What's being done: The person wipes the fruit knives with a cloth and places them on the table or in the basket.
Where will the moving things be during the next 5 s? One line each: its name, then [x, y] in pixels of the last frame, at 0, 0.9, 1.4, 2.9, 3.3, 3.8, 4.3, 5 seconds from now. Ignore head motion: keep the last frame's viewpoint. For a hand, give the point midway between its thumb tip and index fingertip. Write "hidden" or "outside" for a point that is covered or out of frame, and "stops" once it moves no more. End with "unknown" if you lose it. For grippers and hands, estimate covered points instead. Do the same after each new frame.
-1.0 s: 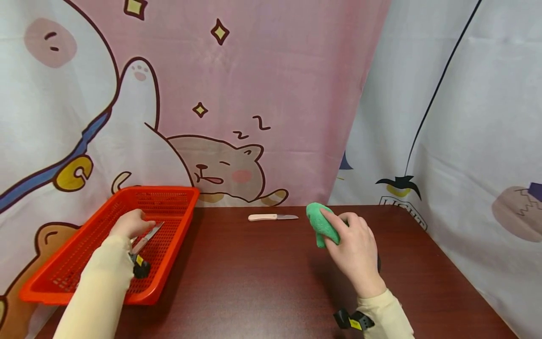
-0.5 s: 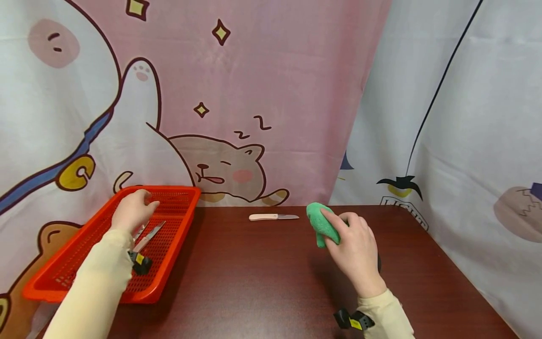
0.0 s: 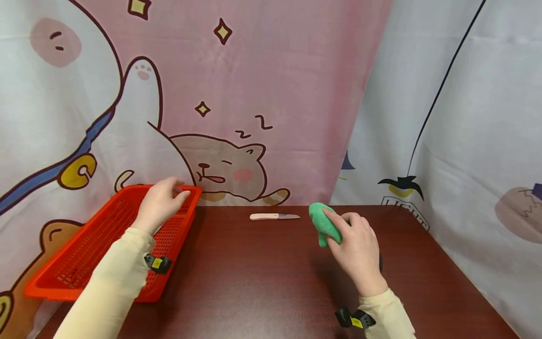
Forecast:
green cloth: [324, 223] [333, 224] [335, 226] [325, 229] stops
left hand: [191, 189] [262, 205] [273, 210] [279, 226] [277, 227] [276, 229] [277, 231] [280, 219]

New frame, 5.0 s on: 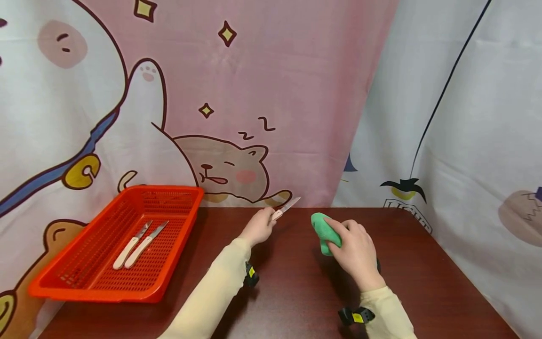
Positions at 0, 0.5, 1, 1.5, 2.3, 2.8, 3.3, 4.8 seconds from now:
green cloth: [325, 233] [318, 224] [309, 220] [296, 230] [295, 233] [303, 227] [313, 222] [311, 220]
white-handled fruit knife: [279, 213] [277, 215] [277, 222] [271, 238] [271, 241] [276, 238] [278, 241] [272, 232]
left hand: [282, 221] [288, 216] [285, 230] [279, 241] [278, 247] [284, 246] [285, 249] [279, 241]
right hand: [333, 230] [326, 225] [316, 221] [297, 231] [296, 233] [304, 228] [315, 221] [317, 221]

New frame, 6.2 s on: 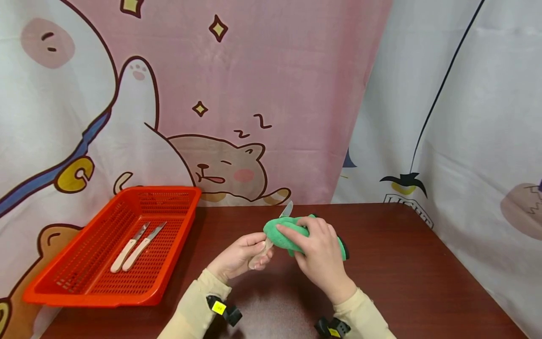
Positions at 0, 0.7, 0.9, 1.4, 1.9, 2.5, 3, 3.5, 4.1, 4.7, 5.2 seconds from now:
green cloth: [291, 234] [302, 228] [305, 226] [314, 221] [321, 218] [328, 212] [307, 222] [295, 231] [294, 234] [303, 228] [313, 221]
right hand: [292, 236] [302, 230] [307, 227] [316, 221] [324, 217] [334, 212] [312, 224] [297, 233] [296, 235] [305, 228] [316, 222]

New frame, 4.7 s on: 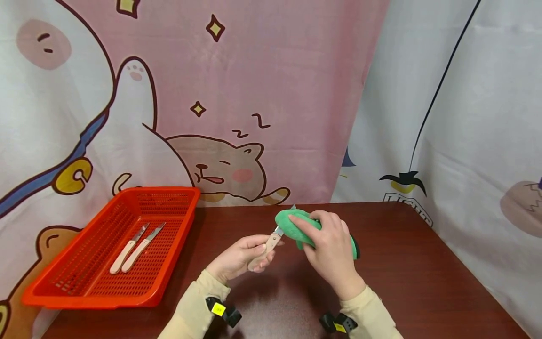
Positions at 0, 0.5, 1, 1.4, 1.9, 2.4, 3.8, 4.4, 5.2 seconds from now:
green cloth: [302, 228] [312, 221] [319, 216] [333, 210] [330, 210] [327, 212] [294, 232] [296, 233] [314, 220]
white-handled fruit knife: [274, 238] [276, 241] [276, 241] [270, 232] [263, 226] [264, 226] [267, 225] [271, 228] [274, 226]
left hand: [281, 248] [282, 250] [282, 251] [277, 242] [269, 234] [265, 234] [264, 230] [272, 232] [273, 231]
right hand: [304, 228] [315, 222] [325, 216] [339, 210] [337, 210] [334, 211] [297, 232] [299, 231] [320, 219]

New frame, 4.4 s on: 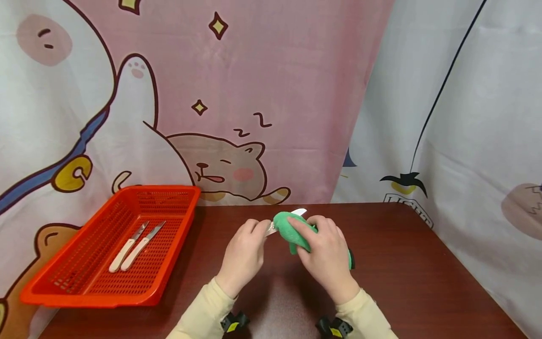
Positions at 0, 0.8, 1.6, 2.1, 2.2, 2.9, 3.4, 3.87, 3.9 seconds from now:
green cloth: [297, 233] [315, 220] [326, 216] [328, 213] [325, 214] [300, 229] [295, 234] stops
right hand: [300, 231] [322, 219] [333, 214] [336, 212] [333, 214] [305, 228] [299, 233] stops

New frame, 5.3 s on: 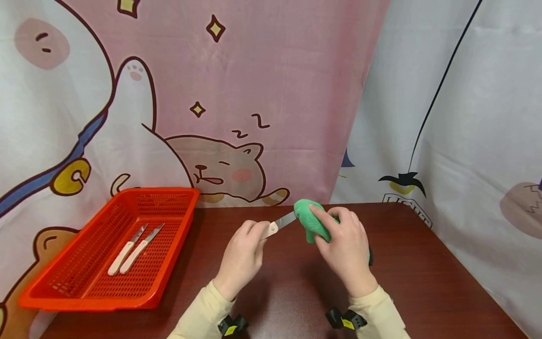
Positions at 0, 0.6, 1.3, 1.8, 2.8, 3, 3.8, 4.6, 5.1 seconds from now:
green cloth: [314, 221] [323, 216] [327, 214] [306, 225] [293, 236] [294, 236] [309, 225] [331, 215] [330, 215]
white-handled fruit knife: [274, 227] [273, 226] [268, 223] [268, 224] [268, 232] [270, 232] [275, 228] [273, 228] [257, 221]
left hand: [273, 233] [270, 232] [265, 231] [266, 232] [274, 235] [275, 235] [271, 234] [269, 233] [255, 229]
right hand: [321, 220] [331, 216] [334, 213] [314, 225] [296, 235] [297, 234] [315, 224] [338, 214] [339, 214]

